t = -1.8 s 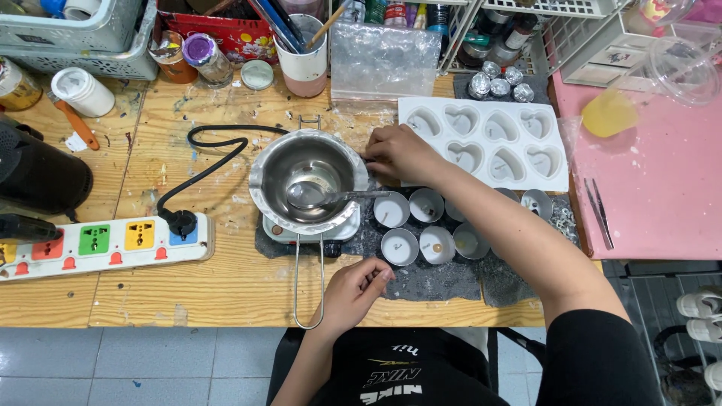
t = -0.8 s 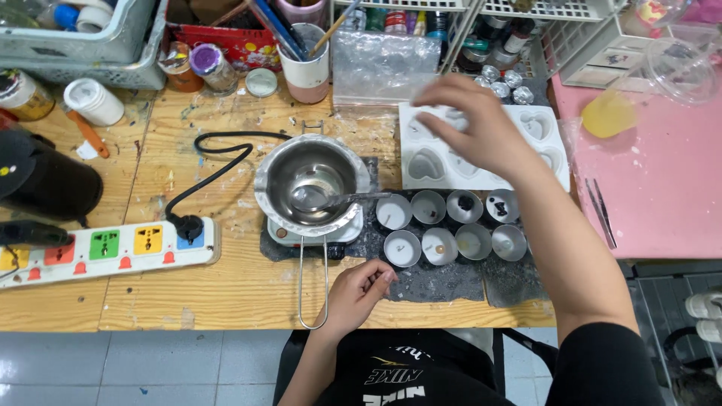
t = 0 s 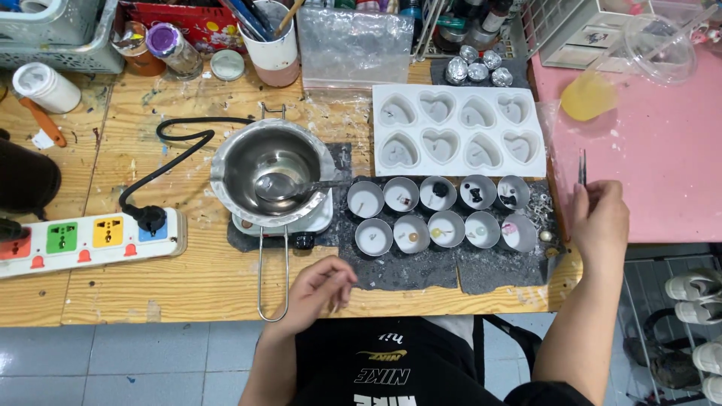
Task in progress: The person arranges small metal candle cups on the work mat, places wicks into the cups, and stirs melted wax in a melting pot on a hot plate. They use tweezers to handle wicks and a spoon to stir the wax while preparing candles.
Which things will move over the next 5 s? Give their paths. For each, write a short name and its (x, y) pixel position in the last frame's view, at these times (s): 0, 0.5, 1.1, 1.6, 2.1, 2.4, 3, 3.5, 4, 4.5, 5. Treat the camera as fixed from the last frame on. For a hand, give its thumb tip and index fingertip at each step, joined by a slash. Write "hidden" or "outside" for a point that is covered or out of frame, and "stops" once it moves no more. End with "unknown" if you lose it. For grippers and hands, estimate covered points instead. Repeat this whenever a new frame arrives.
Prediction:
metal tweezers: (583, 180) (397, 167) (355, 144) (354, 132) (310, 134) (328, 127) (336, 153) (328, 173) (324, 170) (288, 85) (320, 166)
metal spoon: (305, 187) (305, 187) (305, 187) (305, 187) (305, 187) (305, 187) (305, 187) (305, 187) (305, 187) (284, 148) (304, 153)
left hand: (342, 276)/(350, 282) (255, 262)/(307, 266) (291, 251)/(311, 270) (292, 252)/(312, 269) (293, 251)/(312, 268) (291, 251)/(310, 268) (266, 248)/(288, 273) (262, 244)/(271, 274) (268, 246)/(285, 273) (268, 249)/(286, 276) (272, 248)/(291, 274)
right hand: (579, 187)/(591, 194) (400, 172)/(400, 162) (353, 151)/(361, 144) (357, 136)/(359, 128) (325, 150)/(324, 134) (342, 138)/(344, 124) (373, 159)/(354, 145) (370, 177)/(346, 164) (340, 190)/(349, 180) (302, 104)/(308, 100) (358, 152)/(334, 149)

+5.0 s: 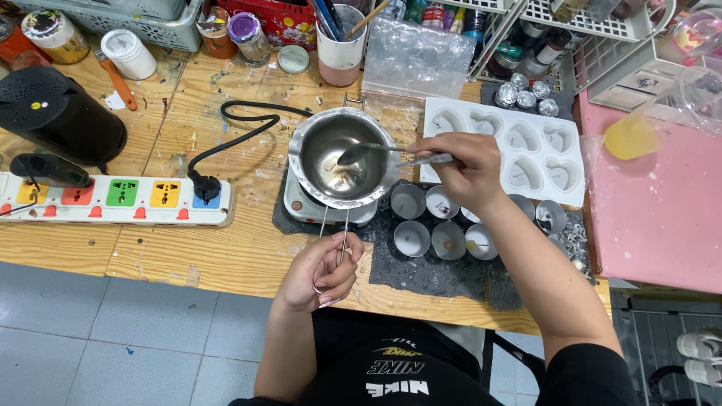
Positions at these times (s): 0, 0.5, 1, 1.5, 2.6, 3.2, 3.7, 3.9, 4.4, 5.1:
steel melting pot with wire handle: (344, 159) (349, 162) (358, 165) (354, 163) (347, 162) (350, 160) (349, 158) stops
metal tweezers: (420, 158) (517, 215) (679, 290) (646, 286) (419, 158) (421, 159) (420, 162) (421, 163) (415, 169) (422, 159)
metal spoon: (380, 149) (450, 180) (649, 250) (591, 225) stops
left hand: (335, 233)/(351, 260) (338, 237)/(352, 262) (346, 238)/(360, 261) (344, 237)/(359, 260) (328, 229)/(324, 261) (329, 226)/(321, 257) (328, 225)/(320, 256) (329, 225)/(321, 254) stops
right hand: (434, 155)/(416, 148) (536, 224)/(516, 203) (680, 282)/(685, 275) (617, 282)/(655, 286) (432, 169)/(415, 148) (436, 172)/(418, 154) (440, 176)/(418, 155) (440, 178)/(419, 156) (430, 180)/(412, 161) (436, 177)/(416, 156)

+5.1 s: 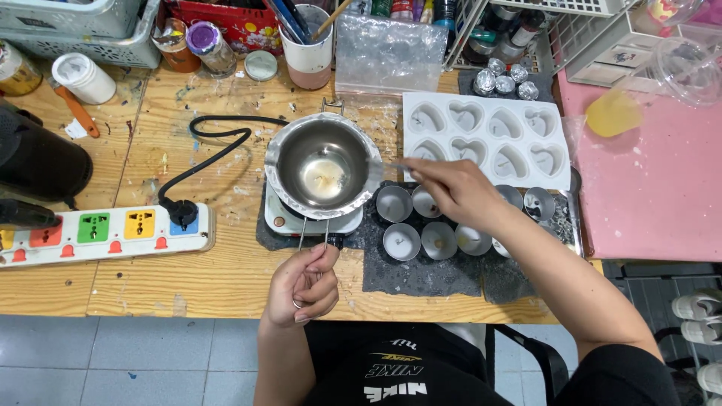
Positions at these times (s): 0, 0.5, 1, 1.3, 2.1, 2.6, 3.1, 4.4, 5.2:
metal tweezers: (399, 166) (400, 171) (394, 182) (401, 167) (404, 179) (397, 195) (394, 190) (422, 186) (398, 188)
left hand: (315, 243)/(307, 273) (316, 244)/(308, 274) (316, 243)/(307, 273) (317, 244)/(308, 274) (318, 245)/(309, 273) (321, 243)/(315, 272) (323, 246)/(314, 274) (318, 253)/(345, 255) (304, 245)/(310, 279)
right hand: (416, 182)/(393, 163) (429, 185)/(399, 160) (416, 198)/(389, 172) (431, 182)/(402, 156) (419, 190)/(401, 172) (418, 217)/(393, 186) (432, 206)/(393, 180) (435, 201)/(428, 184) (413, 199)/(402, 183)

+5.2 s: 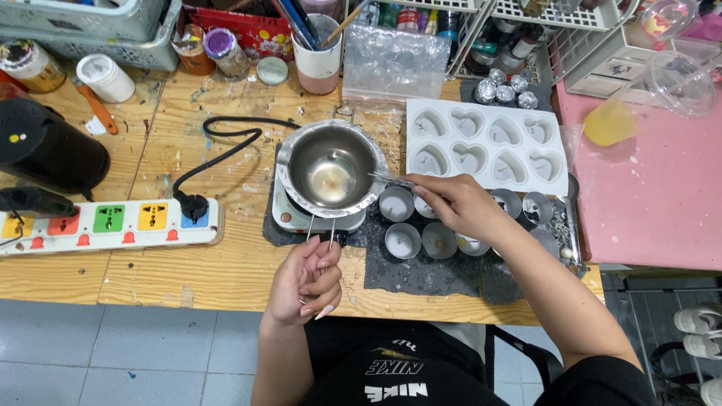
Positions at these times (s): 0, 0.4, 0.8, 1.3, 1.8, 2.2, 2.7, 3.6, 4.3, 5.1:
metal tweezers: (403, 183) (402, 183) (410, 176) (403, 163) (422, 166) (405, 179) (387, 206) (410, 193) (486, 190) (414, 178)
left hand: (312, 235)/(317, 267) (312, 235)/(316, 267) (312, 235)/(316, 266) (310, 235)/(314, 266) (315, 237)/(317, 267) (314, 247)/(324, 228) (373, 225)/(363, 198) (384, 198)/(377, 184) (331, 232)/(329, 205) (385, 264)/(390, 282)
right hand: (418, 193)/(407, 178) (417, 191)/(409, 178) (426, 170)/(417, 195) (416, 159)/(412, 184) (437, 162)/(434, 185) (429, 188)/(425, 184) (413, 215)/(410, 205) (422, 202)/(424, 192) (485, 201)/(489, 182) (424, 188)/(416, 176)

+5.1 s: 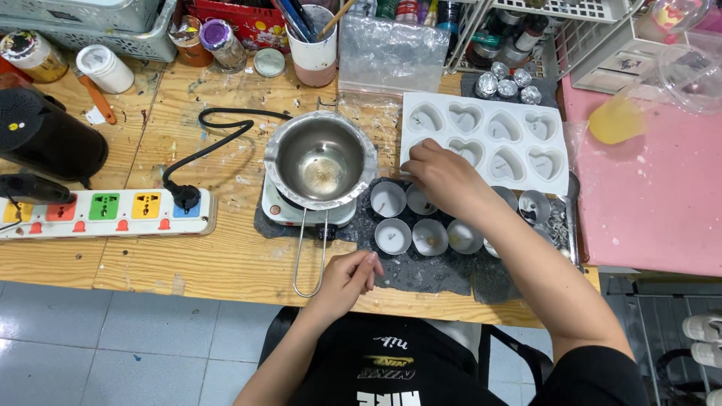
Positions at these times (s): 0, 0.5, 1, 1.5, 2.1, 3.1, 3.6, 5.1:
metal tweezers: (406, 171) (402, 171) (407, 173) (393, 172) (407, 175) (415, 166) (418, 161) (413, 157)
left hand: (373, 257)/(379, 275) (374, 252)/(377, 273) (370, 250)/(375, 272) (373, 252)/(377, 273) (372, 255)/(376, 276) (377, 255)/(379, 277) (375, 255)/(378, 276) (303, 258)/(336, 271)
right hand: (416, 182)/(408, 169) (410, 185)/(400, 170) (414, 182)/(405, 170) (406, 185)/(394, 170) (411, 179)/(406, 170) (416, 166)/(410, 167) (419, 161)/(413, 160) (412, 155)/(405, 158)

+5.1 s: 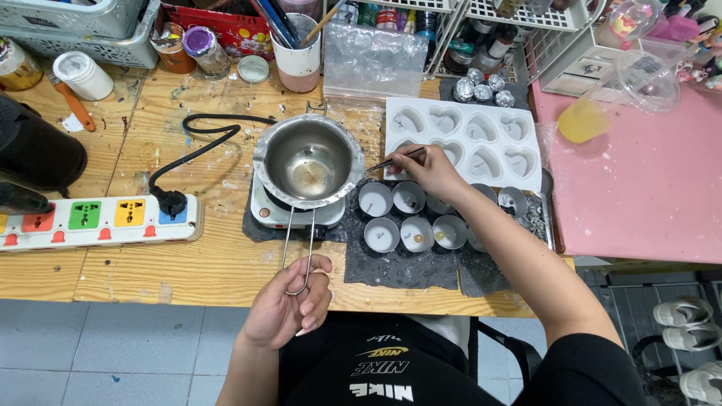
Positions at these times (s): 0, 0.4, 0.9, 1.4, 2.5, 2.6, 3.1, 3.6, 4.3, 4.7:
metal tweezers: (397, 159) (395, 157) (395, 151) (393, 165) (393, 162) (399, 163) (369, 181) (388, 169) (453, 147) (406, 156)
right hand: (396, 158)/(389, 161) (395, 155)/(388, 160) (387, 153)/(379, 156) (392, 167)/(386, 163) (392, 169)/(380, 157) (402, 164)/(390, 156) (396, 200)/(377, 183) (414, 186)/(401, 167) (446, 155)/(444, 140) (404, 155)/(408, 152)

